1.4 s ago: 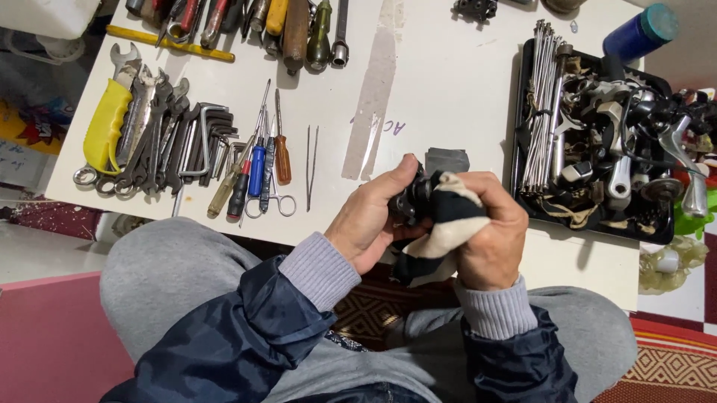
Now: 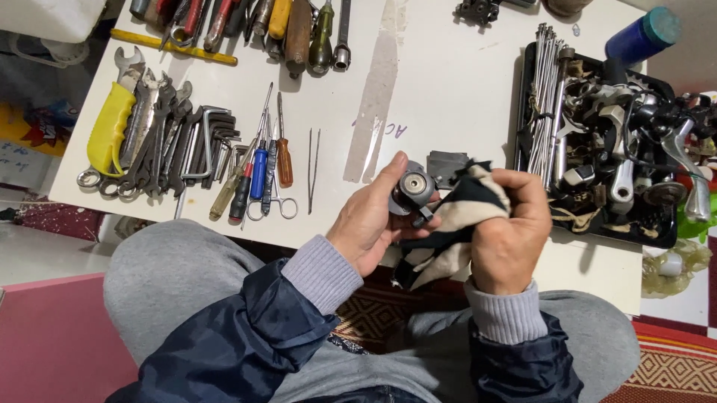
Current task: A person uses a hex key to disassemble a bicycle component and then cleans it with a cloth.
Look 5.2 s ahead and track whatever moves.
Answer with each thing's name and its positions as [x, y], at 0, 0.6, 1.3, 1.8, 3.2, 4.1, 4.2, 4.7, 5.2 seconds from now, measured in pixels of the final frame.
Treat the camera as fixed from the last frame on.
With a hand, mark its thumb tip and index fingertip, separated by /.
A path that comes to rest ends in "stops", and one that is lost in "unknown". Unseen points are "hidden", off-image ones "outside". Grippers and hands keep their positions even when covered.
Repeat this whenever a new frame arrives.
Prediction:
black bicycle derailleur: [412, 196] [412, 196] [416, 204] [419, 207] [420, 213] [412, 207] [410, 208] [419, 197] [403, 197]
black and cream striped cloth: [457, 224] [447, 217] [443, 237] [450, 237] [451, 242] [451, 240] [459, 239] [444, 259] [485, 229]
left hand: [399, 151]/[421, 187] [399, 151]/[426, 186] [412, 162]/[424, 178] [408, 157]/[430, 178] [418, 167]/[424, 192] [394, 157]/[415, 186] [396, 154]/[417, 183] [456, 200]/[435, 192] [387, 145]/[417, 171]
right hand: [473, 206]/[489, 178] [448, 252]/[459, 188] [436, 230]/[432, 218] [431, 226]/[449, 200] [432, 232]/[449, 216] [434, 226]/[443, 196] [478, 213]/[490, 187] [453, 213]/[454, 194] [506, 204]/[503, 174]

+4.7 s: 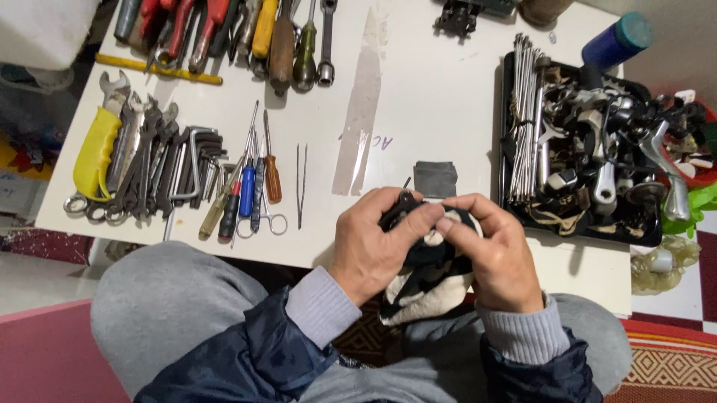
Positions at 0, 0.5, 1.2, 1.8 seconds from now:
black bicycle derailleur: [404, 209] [389, 209] [408, 192] [429, 202]
black and cream striped cloth: [431, 269] [469, 238] [513, 205] [513, 205]
left hand: [440, 211]/[421, 203] [371, 160]/[402, 182] [389, 155]/[412, 167] [419, 165]/[420, 168]
right hand: [439, 222]/[439, 204] [490, 212]/[485, 184] [413, 238]/[433, 161] [425, 231]/[447, 186]

